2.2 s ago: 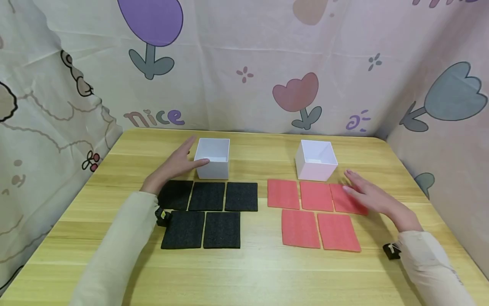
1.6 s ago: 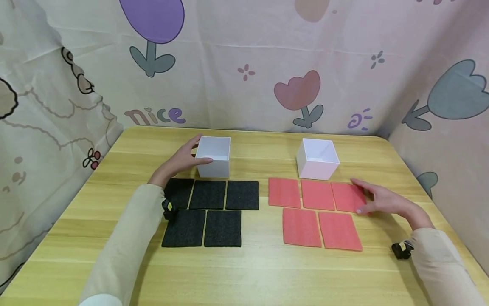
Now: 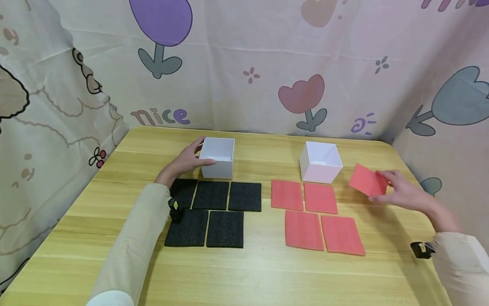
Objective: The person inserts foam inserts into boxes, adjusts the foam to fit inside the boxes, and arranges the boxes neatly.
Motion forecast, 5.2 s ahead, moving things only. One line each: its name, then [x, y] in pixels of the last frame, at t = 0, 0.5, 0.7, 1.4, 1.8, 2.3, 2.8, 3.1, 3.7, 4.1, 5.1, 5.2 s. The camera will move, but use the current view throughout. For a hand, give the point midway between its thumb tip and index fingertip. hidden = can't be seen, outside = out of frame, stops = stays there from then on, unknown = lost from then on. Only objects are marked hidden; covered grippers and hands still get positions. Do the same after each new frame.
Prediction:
red foam square: [368, 182] [351, 163] [341, 162] [301, 151] [276, 146] [251, 148] [234, 147] [226, 148] [218, 148] [217, 148] stops
right hand: [372, 187] [354, 168] [345, 166] [303, 153] [276, 148] [250, 148] [233, 148] [225, 149] [217, 148] [215, 151] [213, 149] [208, 151]

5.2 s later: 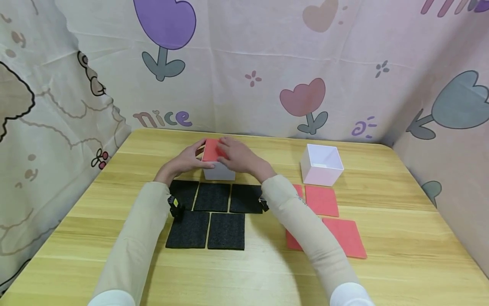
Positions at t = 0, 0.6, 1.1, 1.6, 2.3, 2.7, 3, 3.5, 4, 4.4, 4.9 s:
right hand: [211, 153] [200, 167] [202, 162] [204, 163] [203, 163] [204, 163] [209, 165] [244, 163] [275, 191] [299, 203] [326, 217]

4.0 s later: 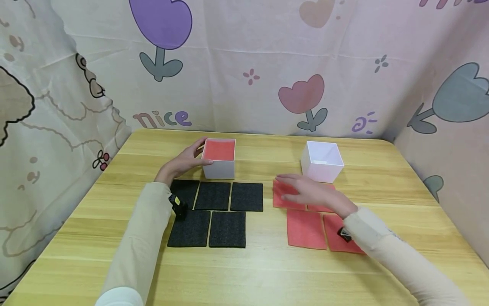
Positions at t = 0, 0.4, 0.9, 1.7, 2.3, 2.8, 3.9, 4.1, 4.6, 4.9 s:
red foam square: [338, 236] [338, 236] [338, 236] [338, 236] [346, 234] [340, 222] [305, 196] [297, 193] [274, 179] [262, 167]
right hand: [275, 189] [299, 200] [326, 214] [344, 232] [345, 238] [339, 224] [303, 198] [296, 193] [274, 179] [262, 168]

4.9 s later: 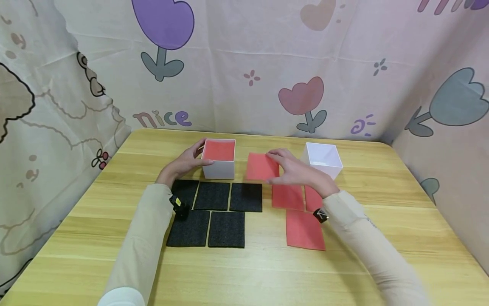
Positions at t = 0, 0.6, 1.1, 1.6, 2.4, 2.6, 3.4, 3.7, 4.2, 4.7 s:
red foam square: [263, 167] [242, 151] [226, 150] [219, 149] stops
right hand: [262, 168] [241, 151] [224, 150] [214, 149] [213, 147] [213, 150] [211, 153] [202, 161] stops

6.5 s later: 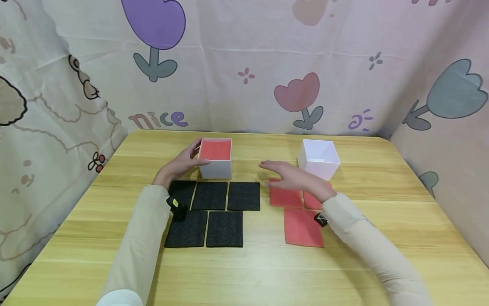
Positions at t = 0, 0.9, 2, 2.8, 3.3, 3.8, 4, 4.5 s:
red foam square: [314, 199] [314, 199] [319, 197] [318, 192] [304, 180] [284, 155] [270, 153] [244, 150]
right hand: [258, 176] [312, 192] [322, 201] [318, 195] [306, 182] [288, 156] [273, 154] [243, 151]

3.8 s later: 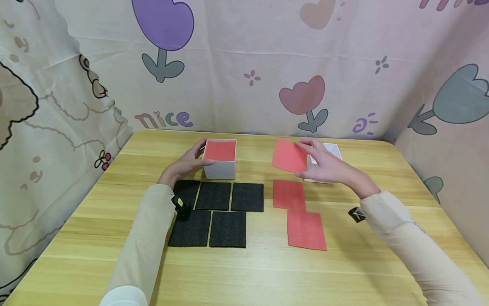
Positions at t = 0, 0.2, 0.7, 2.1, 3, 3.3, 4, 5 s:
red foam square: [290, 156] [276, 154] [251, 150] [219, 150] stops
right hand: [293, 158] [278, 155] [248, 152] [216, 150] [219, 152] [213, 153] [204, 166] [206, 161]

